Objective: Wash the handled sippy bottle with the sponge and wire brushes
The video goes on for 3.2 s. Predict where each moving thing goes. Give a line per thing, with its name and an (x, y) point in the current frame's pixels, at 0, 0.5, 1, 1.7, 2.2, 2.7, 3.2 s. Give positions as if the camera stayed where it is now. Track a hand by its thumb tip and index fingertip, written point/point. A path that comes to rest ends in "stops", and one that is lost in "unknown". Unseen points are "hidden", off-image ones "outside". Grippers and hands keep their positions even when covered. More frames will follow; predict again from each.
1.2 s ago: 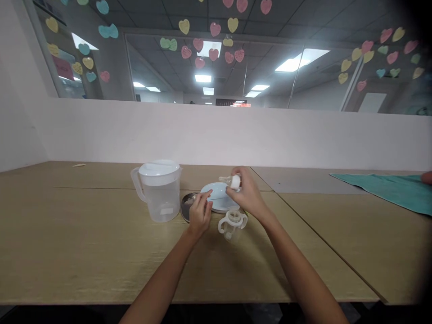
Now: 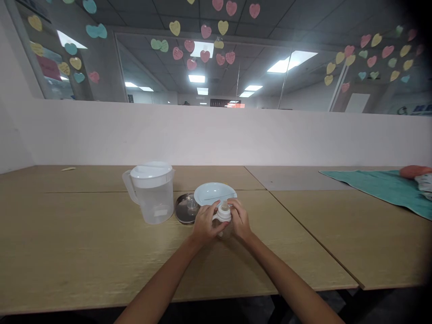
left hand: (227, 223)/(221, 203) (228, 225)/(221, 214) (228, 222)/(222, 213) (226, 220)/(223, 201) (226, 220)/(221, 201) (227, 224)/(222, 200) (208, 209)/(202, 194)
right hand: (232, 208)/(225, 207) (234, 209)/(228, 209) (234, 212)/(230, 204) (230, 219)/(228, 217) (230, 214)/(232, 201) (225, 214)/(226, 206) (221, 213)/(224, 204)

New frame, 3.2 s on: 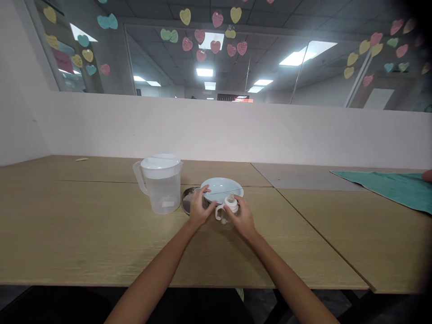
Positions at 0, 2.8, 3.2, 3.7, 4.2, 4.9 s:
left hand: (214, 201)/(208, 187) (233, 206)/(230, 190) (233, 206)/(230, 190) (231, 206)/(227, 190) (232, 206)/(228, 190) (233, 210)/(227, 190)
right hand: (227, 206)/(230, 197) (209, 259)/(201, 257) (239, 193)/(235, 191) (235, 200)/(234, 190) stops

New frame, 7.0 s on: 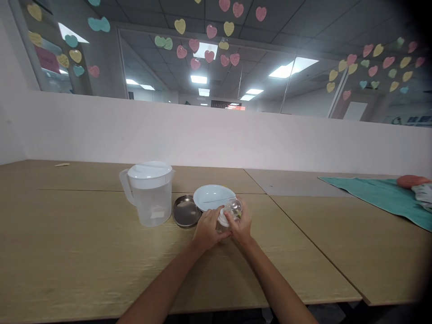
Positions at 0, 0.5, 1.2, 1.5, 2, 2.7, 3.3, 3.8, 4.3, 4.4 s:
white bottle collar with spout and straw: (224, 217) (227, 215) (225, 216) (225, 215) (223, 215) (224, 210) (224, 207) (232, 198) (253, 194) (258, 192)
clear dome bottle cap: (234, 210) (248, 201) (230, 203) (210, 200) stops
left hand: (233, 231)/(225, 208) (235, 231)/(226, 207) (232, 230)/(223, 207) (232, 231)/(223, 208) (230, 230)/(222, 206) stops
right hand: (227, 211)/(236, 198) (246, 202)/(253, 191) (234, 202)/(238, 192) (233, 203)/(229, 202) (227, 206)/(223, 210) (239, 202)/(234, 198) (230, 209)/(227, 202) (229, 203)/(237, 194) (250, 196)/(255, 198) (253, 194)/(258, 196)

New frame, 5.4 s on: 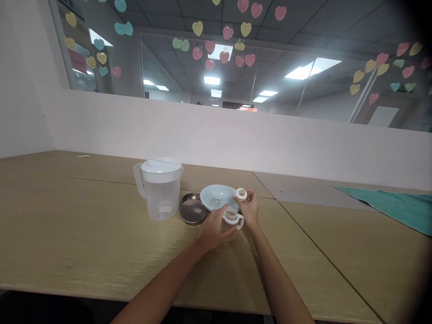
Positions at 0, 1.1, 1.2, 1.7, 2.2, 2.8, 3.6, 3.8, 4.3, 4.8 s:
white bottle collar with spout and straw: (241, 193) (234, 201) (234, 201) (235, 196) (241, 193) (242, 192) (224, 200) (222, 201) (222, 210) (231, 212)
left hand: (236, 228)/(229, 205) (236, 229)/(230, 206) (236, 229)/(230, 206) (235, 225)/(230, 205) (232, 223)/(228, 205) (227, 216)/(226, 202) (221, 210)/(219, 198) (219, 210)/(219, 201) (216, 210)/(219, 206) (223, 212)/(226, 211)
right hand: (236, 197)/(246, 192) (231, 205)/(236, 198) (231, 204)/(236, 198) (237, 196)/(236, 197) (239, 195)/(241, 193) (240, 197)/(238, 190) (223, 208)/(225, 200) (223, 210)/(224, 201) (218, 212)/(222, 199) (232, 211)/(227, 207)

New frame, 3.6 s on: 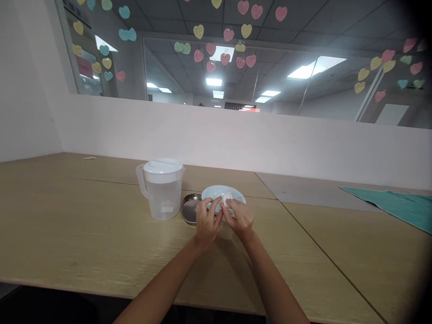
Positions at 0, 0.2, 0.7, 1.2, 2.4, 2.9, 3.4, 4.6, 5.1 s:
white bottle collar with spout and straw: (225, 200) (223, 201) (223, 210) (233, 212) (229, 203) stops
translucent lidded water pitcher: (164, 189) (164, 189) (164, 189) (164, 189) (164, 189) (164, 188) (181, 183) (166, 184) (165, 188)
left hand: (221, 210)/(220, 198) (220, 210)/(219, 201) (217, 210)/(220, 206) (223, 212)/(227, 211) (209, 203)/(211, 197) (175, 197)/(142, 189) (184, 202)/(161, 183) (177, 197)/(145, 186) (176, 197)/(146, 188)
right hand: (224, 208)/(225, 200) (223, 209)/(224, 201) (218, 212)/(223, 199) (233, 211)/(228, 207) (233, 200)/(234, 200) (239, 199)/(234, 203) (225, 211)/(225, 213) (237, 205)/(232, 206) (244, 201)/(237, 204)

